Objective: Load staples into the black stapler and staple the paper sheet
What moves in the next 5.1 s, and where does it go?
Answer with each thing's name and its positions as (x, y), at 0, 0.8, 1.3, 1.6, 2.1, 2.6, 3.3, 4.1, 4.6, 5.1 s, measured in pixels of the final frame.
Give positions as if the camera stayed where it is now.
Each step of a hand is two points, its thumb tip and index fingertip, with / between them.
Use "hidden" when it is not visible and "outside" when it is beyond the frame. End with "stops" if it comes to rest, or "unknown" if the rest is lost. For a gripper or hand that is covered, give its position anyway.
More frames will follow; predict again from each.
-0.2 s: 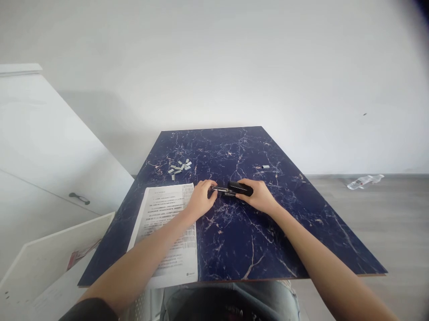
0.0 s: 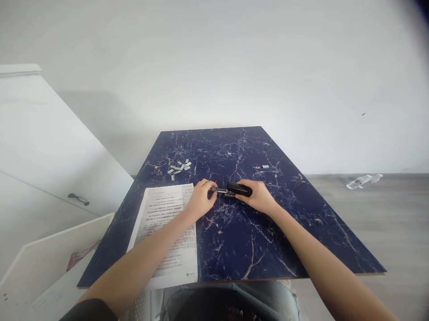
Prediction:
strip of staples: (173, 177) (173, 177) (173, 177) (172, 176) (170, 174) (169, 172) (205, 176) (218, 188) (221, 191) (222, 191)
left hand: (215, 193)/(219, 189) (215, 193)/(219, 189) (166, 157)/(168, 164) (178, 178)/(173, 177) (170, 171)/(173, 171) (168, 169)/(170, 169) (203, 178)/(206, 174) (218, 190)/(222, 185) (219, 192)/(222, 190) (220, 192)/(223, 190)

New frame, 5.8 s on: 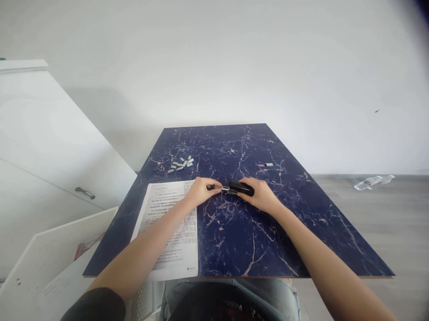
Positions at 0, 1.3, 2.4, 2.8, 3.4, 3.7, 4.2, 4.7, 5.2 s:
black stapler: (239, 189) (242, 192) (242, 190) (242, 190) (240, 186) (237, 187) (241, 181) (239, 186) (240, 186)
strip of staples: (223, 187) (225, 192) (221, 191) (222, 191) (225, 184) (224, 180) (220, 178) (219, 186) (219, 186)
left hand: (222, 190)/(224, 187) (222, 194)/(224, 190) (215, 193)/(218, 188) (219, 193)/(220, 189) (224, 189)/(224, 183) (221, 183)/(222, 178) (213, 180)/(216, 179) (212, 185)/(216, 185) (213, 185)/(216, 185)
right hand: (240, 193)/(239, 187) (258, 170)/(247, 180) (258, 191)/(249, 182) (258, 191)/(249, 181) (251, 188)/(239, 182) (248, 195)/(235, 190) (246, 184)/(243, 177) (242, 192)/(241, 186) (257, 188)/(249, 174)

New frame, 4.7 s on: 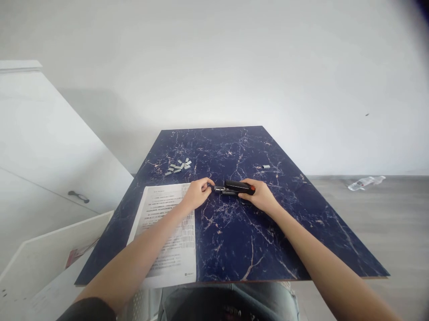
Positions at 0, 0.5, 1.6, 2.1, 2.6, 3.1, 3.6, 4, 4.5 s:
strip of staples: (217, 188) (218, 188) (211, 181) (208, 179) (214, 181) (212, 181) (217, 181) (217, 181) (222, 187)
left hand: (210, 187)/(214, 187) (211, 188)/(215, 187) (205, 183)/(212, 184) (209, 177)/(210, 175) (214, 182)/(214, 179) (212, 183)/(213, 178) (217, 184)/(219, 178) (217, 184)/(218, 177) (221, 189)/(223, 187)
right hand: (240, 194)/(239, 188) (255, 190)/(247, 176) (255, 189)/(252, 177) stops

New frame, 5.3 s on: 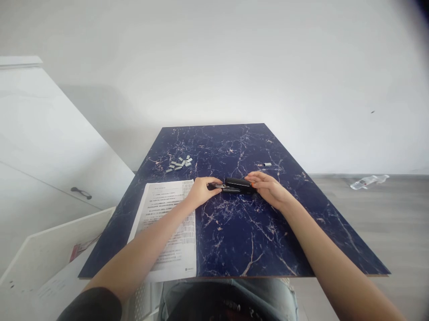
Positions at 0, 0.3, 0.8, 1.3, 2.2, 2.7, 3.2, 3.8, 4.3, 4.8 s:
left hand: (221, 189)/(223, 184) (218, 189)/(217, 181) (221, 192)/(221, 184) (215, 192)/(222, 182) (225, 193)/(227, 187) (225, 193)/(227, 187) (213, 181)/(215, 177) (150, 203)/(140, 205) (151, 204)/(144, 202) (148, 198)/(145, 195)
right hand: (254, 186)/(251, 175) (256, 186)/(251, 175) (256, 181)/(248, 176) (254, 184)/(247, 176) (253, 185)/(246, 178) (254, 185)/(247, 176) (249, 181)/(244, 177) (240, 196)/(237, 184) (239, 196)/(236, 183) (243, 197)/(242, 187)

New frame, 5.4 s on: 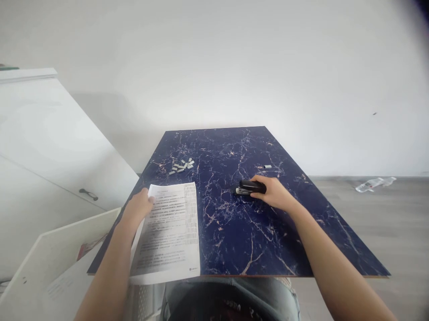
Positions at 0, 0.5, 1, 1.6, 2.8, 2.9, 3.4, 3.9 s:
black stapler: (251, 187) (288, 173) (284, 175) (283, 173) stops
printed paper sheet: (168, 228) (191, 215) (213, 202) (215, 202) (215, 203) (215, 203) (210, 197) (214, 193)
right hand: (254, 193)/(252, 186) (286, 179)/(287, 172) (281, 179)/(283, 170) (280, 172)/(283, 165) (283, 170)/(285, 162) (282, 171)/(283, 165) (277, 175)/(279, 167) (278, 174)/(279, 167)

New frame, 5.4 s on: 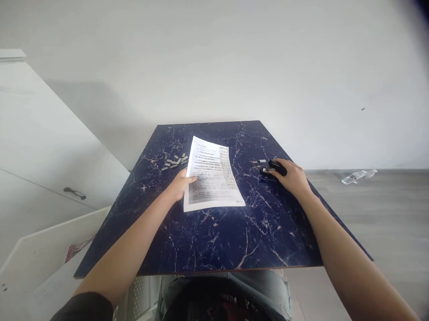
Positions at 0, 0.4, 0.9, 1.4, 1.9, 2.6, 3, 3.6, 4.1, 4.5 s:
black stapler: (275, 168) (262, 176) (255, 183) (249, 184) stops
left hand: (199, 178)/(201, 169) (199, 174)/(198, 164) (199, 174)/(197, 166) (200, 177)/(199, 169) (194, 173)/(193, 165) (201, 175)/(201, 167) stops
right hand: (270, 170)/(273, 161) (258, 180)/(258, 169) (249, 187)/(249, 177) (245, 187)/(244, 177) (246, 189)/(243, 179) (251, 179)/(244, 181) (249, 174)/(248, 178) (244, 166)/(250, 175) (239, 170)/(240, 177) (239, 171)/(239, 175)

